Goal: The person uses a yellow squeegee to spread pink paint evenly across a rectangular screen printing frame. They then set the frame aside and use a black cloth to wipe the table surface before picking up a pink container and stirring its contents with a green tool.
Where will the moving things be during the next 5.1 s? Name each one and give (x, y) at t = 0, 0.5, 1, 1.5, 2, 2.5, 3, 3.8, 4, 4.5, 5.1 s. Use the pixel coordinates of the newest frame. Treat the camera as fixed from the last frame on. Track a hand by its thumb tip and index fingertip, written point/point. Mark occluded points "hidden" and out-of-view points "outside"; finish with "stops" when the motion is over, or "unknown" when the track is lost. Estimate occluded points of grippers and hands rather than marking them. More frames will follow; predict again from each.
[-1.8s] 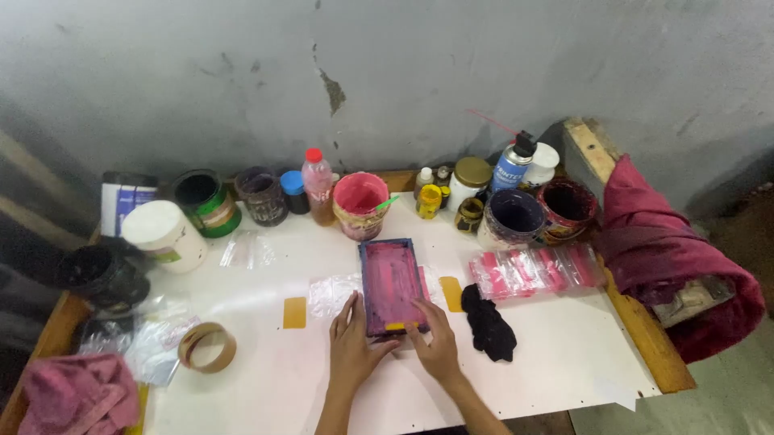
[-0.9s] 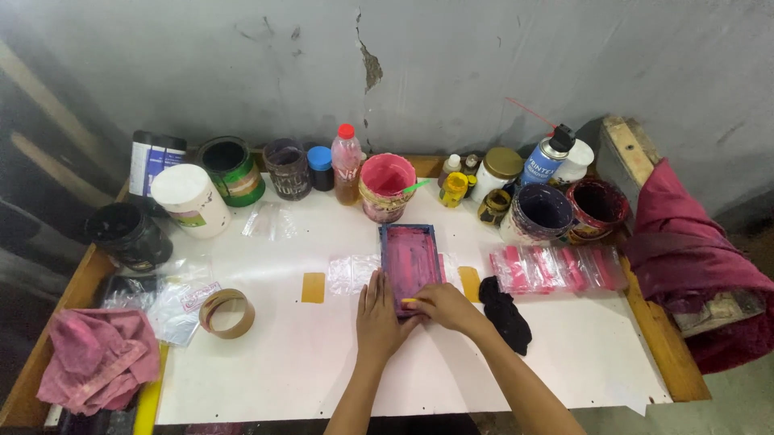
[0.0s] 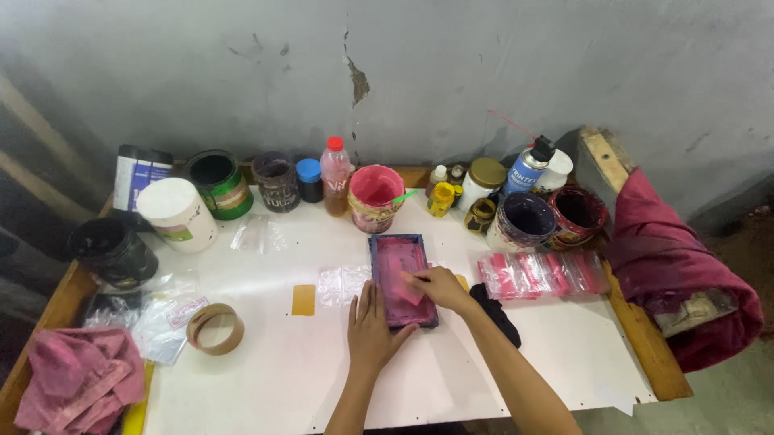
yellow squeegee: (414, 277) (396, 278) (393, 271) (392, 263) (399, 244) (397, 286) (404, 287) (403, 285) (405, 301) (404, 262) (413, 279)
right hand: (402, 275)/(428, 288) (392, 281)/(398, 289) (389, 279)/(392, 283) (388, 263)/(396, 271) (393, 249)/(406, 253) (400, 293)/(395, 285) (400, 288)/(400, 291) (411, 292)/(399, 283) (412, 315)/(400, 303) (408, 267)/(397, 263) (406, 279)/(408, 285)

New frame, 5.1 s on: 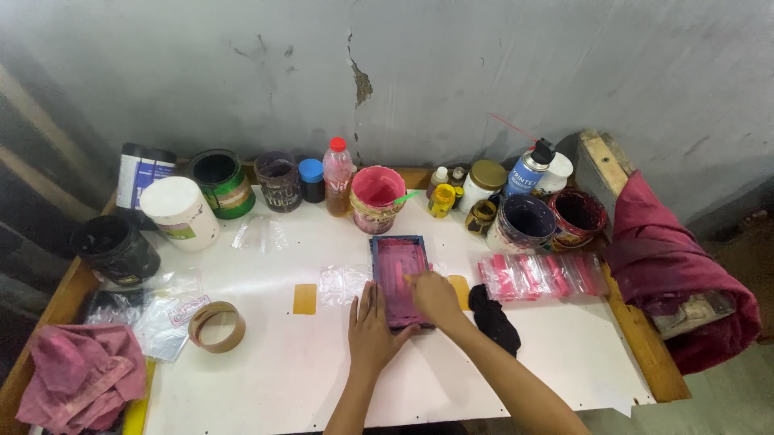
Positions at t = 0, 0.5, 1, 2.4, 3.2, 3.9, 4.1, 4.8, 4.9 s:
yellow squeegee: (414, 279) (406, 255) (400, 259) (416, 272) (395, 270) (407, 292) (410, 309) (394, 266) (395, 272)
right hand: (406, 280)/(409, 285) (402, 255)/(409, 261) (394, 260)/(401, 266) (407, 274)/(419, 286) (397, 277)/(395, 282) (412, 309)/(404, 293) (409, 331)/(409, 313) (397, 270)/(389, 261) (401, 277)/(390, 268)

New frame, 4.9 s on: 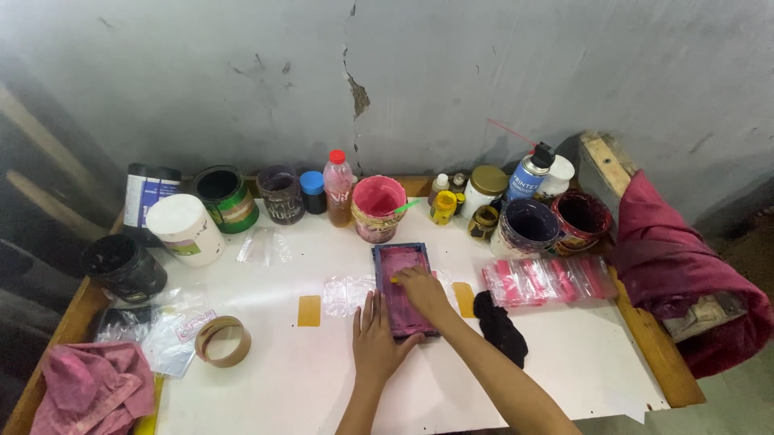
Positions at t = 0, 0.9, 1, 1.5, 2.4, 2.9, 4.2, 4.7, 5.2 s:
yellow squeegee: (399, 279) (407, 313) (407, 279) (388, 255) (397, 291) (407, 290) (416, 305) (403, 286) (412, 291)
right hand: (405, 284)/(394, 276) (413, 316)/(403, 310) (404, 282)/(402, 281) (394, 259)/(383, 253) (402, 297)/(390, 289) (403, 293)/(402, 293) (412, 306)/(409, 302) (399, 295)/(400, 297) (417, 301)/(412, 305)

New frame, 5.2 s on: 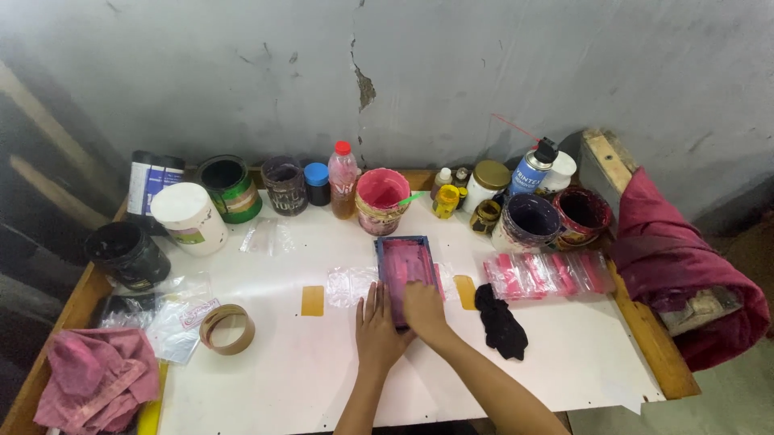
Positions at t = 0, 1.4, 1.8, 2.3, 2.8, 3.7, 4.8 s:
yellow squeegee: (412, 284) (396, 254) (404, 243) (401, 275) (409, 314) (382, 324) (382, 324)
left hand: (421, 326)/(385, 286) (424, 326)/(384, 288) (424, 327)/(384, 286) (422, 327)/(383, 287) (421, 327)/(386, 288) (385, 307)/(379, 294) (386, 299)/(380, 292)
right hand: (418, 295)/(413, 298) (396, 256)/(402, 263) (407, 249)/(410, 250) (404, 280)/(398, 274) (409, 318)/(408, 315) (467, 298)/(466, 285) (458, 301)/(460, 290)

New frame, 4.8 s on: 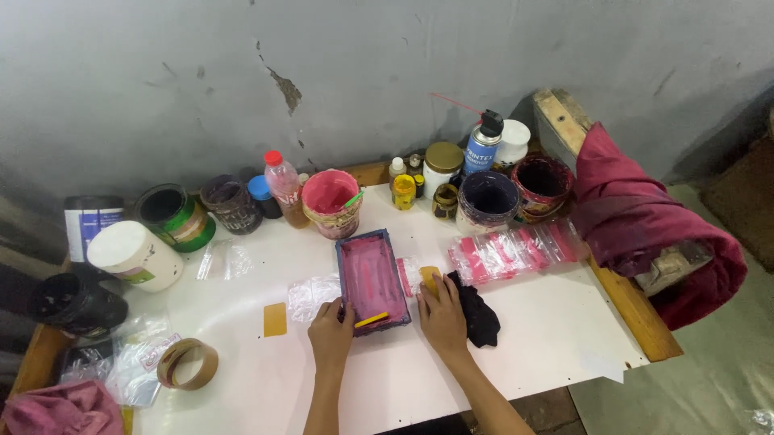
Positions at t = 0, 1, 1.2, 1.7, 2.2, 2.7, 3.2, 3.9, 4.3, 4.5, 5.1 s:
yellow squeegee: (371, 319) (371, 319) (371, 319) (371, 319) (371, 319) (371, 319) (341, 334) (341, 335) (338, 335) (337, 329) (334, 300)
rectangular screen printing frame: (373, 282) (338, 297) (340, 296) (338, 296) (339, 297) (337, 299) (334, 297) stops
left hand: (348, 305)/(342, 298) (314, 320)/(306, 314) (316, 319)/(310, 312) (315, 319)/(309, 313) (316, 322)/(309, 315) (317, 361)/(300, 322) (348, 346)/(305, 309) (358, 339)/(311, 303) (346, 339)/(311, 304) (355, 337)/(310, 301) (345, 334)/(312, 302)
right hand: (419, 297)/(421, 285) (418, 298)/(421, 285) (419, 298)/(422, 285) (418, 298)/(421, 285) (418, 299)/(421, 285) (411, 303)/(411, 285) (348, 345)/(346, 324) (349, 337)/(347, 329) (340, 340)/(337, 332) (343, 334)/(343, 333) (339, 307)/(338, 304)

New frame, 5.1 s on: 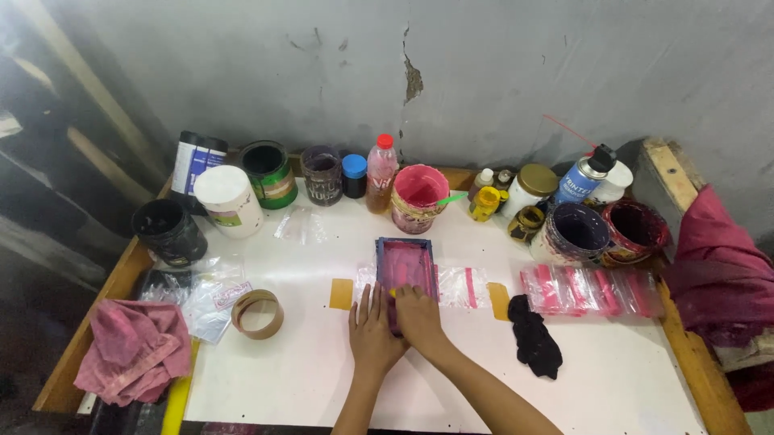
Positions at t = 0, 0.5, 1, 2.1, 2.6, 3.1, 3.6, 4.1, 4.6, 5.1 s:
yellow squeegee: (398, 292) (408, 275) (412, 279) (408, 282) (397, 260) (398, 315) (405, 246) (403, 278) (406, 286) (410, 268)
left hand: (409, 328)/(385, 289) (425, 331)/(383, 288) stops
right hand: (402, 300)/(400, 297) (402, 275)/(410, 281) (413, 280)/(411, 286) (408, 284)/(401, 285) (398, 262)/(387, 257) (410, 324)/(394, 315) (404, 247)/(397, 245) (410, 283)/(397, 278) (405, 293)/(402, 291) (413, 273)/(405, 267)

